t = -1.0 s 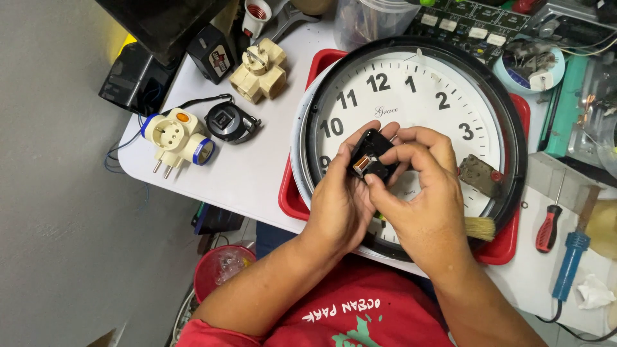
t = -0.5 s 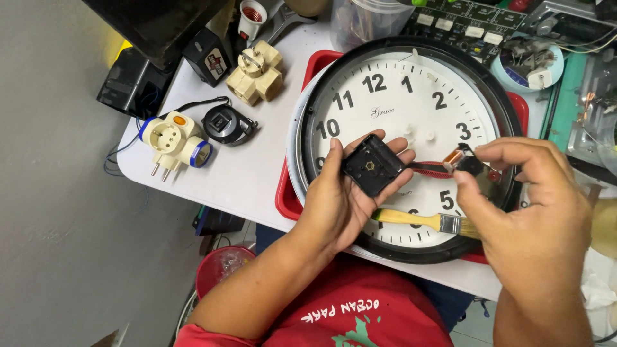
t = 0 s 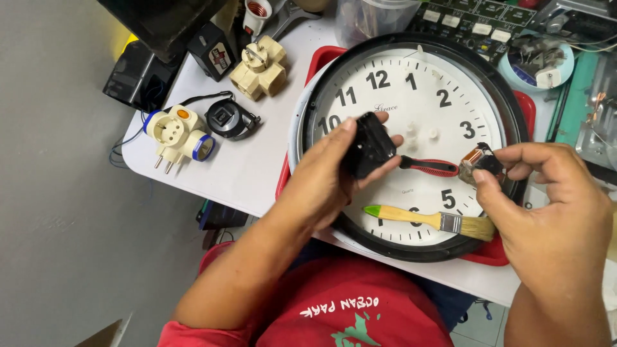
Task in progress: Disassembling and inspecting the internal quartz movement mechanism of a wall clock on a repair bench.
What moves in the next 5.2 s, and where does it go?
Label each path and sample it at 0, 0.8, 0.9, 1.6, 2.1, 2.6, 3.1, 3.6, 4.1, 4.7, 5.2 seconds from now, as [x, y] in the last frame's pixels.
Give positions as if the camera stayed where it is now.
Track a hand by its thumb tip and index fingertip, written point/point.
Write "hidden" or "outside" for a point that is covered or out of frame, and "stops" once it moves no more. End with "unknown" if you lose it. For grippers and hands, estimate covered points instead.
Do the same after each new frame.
black square movement casing: [368, 146] [357, 126] stops
black motor unit with copper coil: [481, 161] [440, 163] [436, 165] [419, 170] [420, 174] [423, 177] [425, 179] stops
left hand: [350, 120]/[379, 117] [352, 109]/[349, 103] [356, 102]/[353, 89] [414, 187]/[416, 152] [416, 191]/[417, 152] [421, 195]/[422, 155] [422, 196]/[425, 156] [421, 196]/[426, 159] [426, 193]/[424, 177] stops
right hand: [485, 171]/[503, 154] [441, 178]/[458, 161] [436, 179]/[457, 164] [428, 181]/[432, 168] [434, 169]/[433, 171] [438, 172]/[434, 173] [441, 173]/[437, 172] [446, 175]/[443, 174] [449, 176]/[450, 178] [448, 175]/[446, 176] [447, 176]/[444, 176]

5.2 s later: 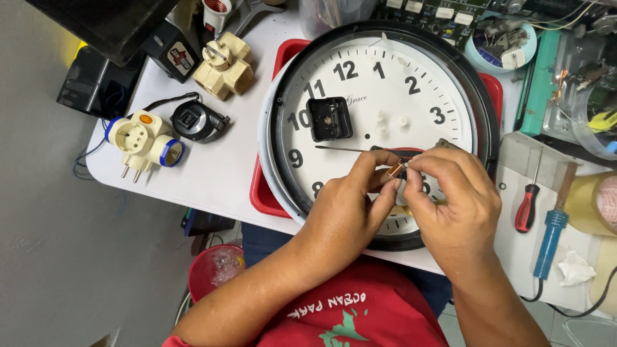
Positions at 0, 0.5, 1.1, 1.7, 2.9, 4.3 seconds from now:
black motor unit with copper coil: [399, 170] [398, 170] [398, 170] [399, 170] [402, 83] [380, 93]
left hand: [395, 186]/[395, 164] [393, 187]/[394, 166] [393, 185]/[393, 161] [395, 187]/[395, 162] [398, 75]/[392, 80] [373, 85]/[367, 82]
right hand: [417, 164]/[413, 164] [413, 167]/[414, 167] [418, 170]/[411, 167] [417, 164]/[412, 166] [500, 185]/[497, 178] [520, 207]/[514, 201]

